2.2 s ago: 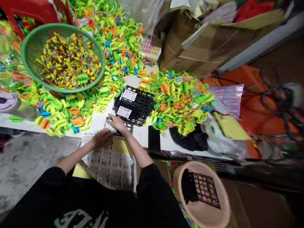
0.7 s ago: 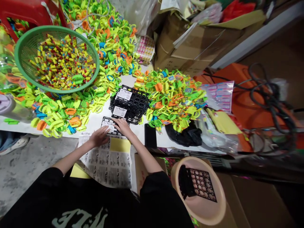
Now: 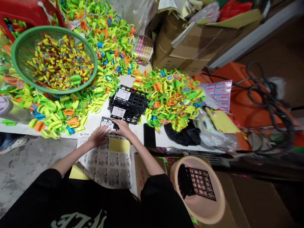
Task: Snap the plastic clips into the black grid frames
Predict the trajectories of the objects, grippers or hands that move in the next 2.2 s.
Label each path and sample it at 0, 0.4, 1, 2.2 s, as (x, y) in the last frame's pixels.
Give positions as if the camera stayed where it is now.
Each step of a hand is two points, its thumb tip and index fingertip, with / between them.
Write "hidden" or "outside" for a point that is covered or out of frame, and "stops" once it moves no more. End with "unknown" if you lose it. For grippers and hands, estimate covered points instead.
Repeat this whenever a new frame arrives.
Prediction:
black grid frame with white label: (113, 127) (113, 127) (113, 125) (123, 112)
sheet of white labels on yellow backing: (105, 162) (105, 162) (105, 162) (105, 169)
left hand: (107, 138)/(111, 130) (111, 137)/(114, 128) (107, 137)/(109, 129) (104, 150)/(101, 150)
right hand: (111, 131)/(111, 120) (114, 125)/(112, 119) (112, 129)/(112, 121) (125, 116)/(126, 105)

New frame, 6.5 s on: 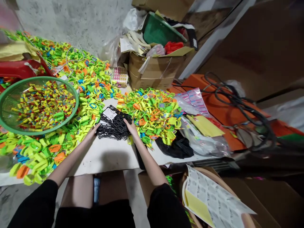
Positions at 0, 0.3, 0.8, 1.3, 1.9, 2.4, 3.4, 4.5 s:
stack of black grid frames: (114, 124) (112, 124) (111, 128) (109, 138) (109, 143) (107, 144) stops
left hand: (100, 122)/(100, 123) (102, 121)/(101, 126) (103, 130)/(100, 129) (99, 149)/(93, 132) (95, 156)/(93, 135) (95, 160)/(94, 139) stops
right hand: (124, 118)/(127, 117) (122, 120)/(124, 118) (120, 124)/(122, 120) (118, 145)/(128, 129) (119, 154)/(132, 137) (117, 155)/(115, 143) (117, 151)/(113, 136) (112, 142)/(111, 139)

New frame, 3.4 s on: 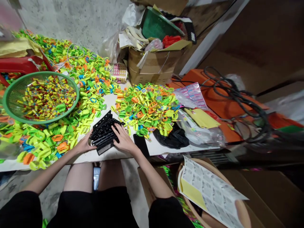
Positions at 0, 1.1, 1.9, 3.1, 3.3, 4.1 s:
left hand: (97, 148)/(94, 130) (97, 149)/(93, 129) (92, 141)/(93, 131) (91, 129)/(94, 128) (90, 128)/(96, 130) (87, 130)/(93, 133)
right hand: (115, 140)/(111, 125) (111, 131)/(109, 129) (110, 131)/(108, 130) (107, 132)/(104, 131) stops

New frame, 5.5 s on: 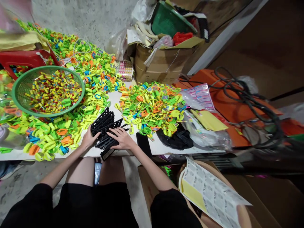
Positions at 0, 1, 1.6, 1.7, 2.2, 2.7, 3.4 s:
left hand: (100, 132)/(94, 124) (98, 134)/(90, 128) (98, 136)/(90, 131) (100, 138)/(91, 131) (105, 141)/(97, 132) (100, 140)/(92, 132) (95, 137)/(86, 131)
right hand: (110, 148)/(107, 133) (116, 140)/(123, 133) (116, 126)/(125, 120) (114, 126)/(123, 119) (109, 124)/(121, 120) (110, 122)/(120, 119) (113, 126)/(123, 121)

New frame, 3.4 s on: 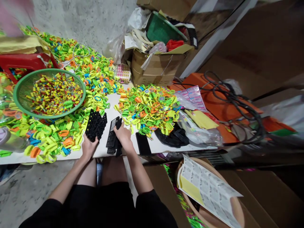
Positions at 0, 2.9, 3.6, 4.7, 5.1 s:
stack of black grid frames: (104, 130) (113, 137) (111, 135) stops
left hand: (97, 137)/(87, 132) (109, 156)/(103, 140) (106, 149)/(100, 137) stops

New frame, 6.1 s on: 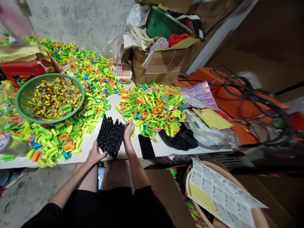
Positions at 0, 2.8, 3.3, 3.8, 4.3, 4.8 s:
stack of black grid frames: (111, 136) (114, 136) (113, 136) (109, 138) (104, 140) (104, 140)
left hand: (106, 152)/(101, 139) (105, 127)/(111, 129) (103, 129)/(113, 130) (100, 136)/(100, 132) (95, 133)/(97, 133) (95, 138)/(94, 133)

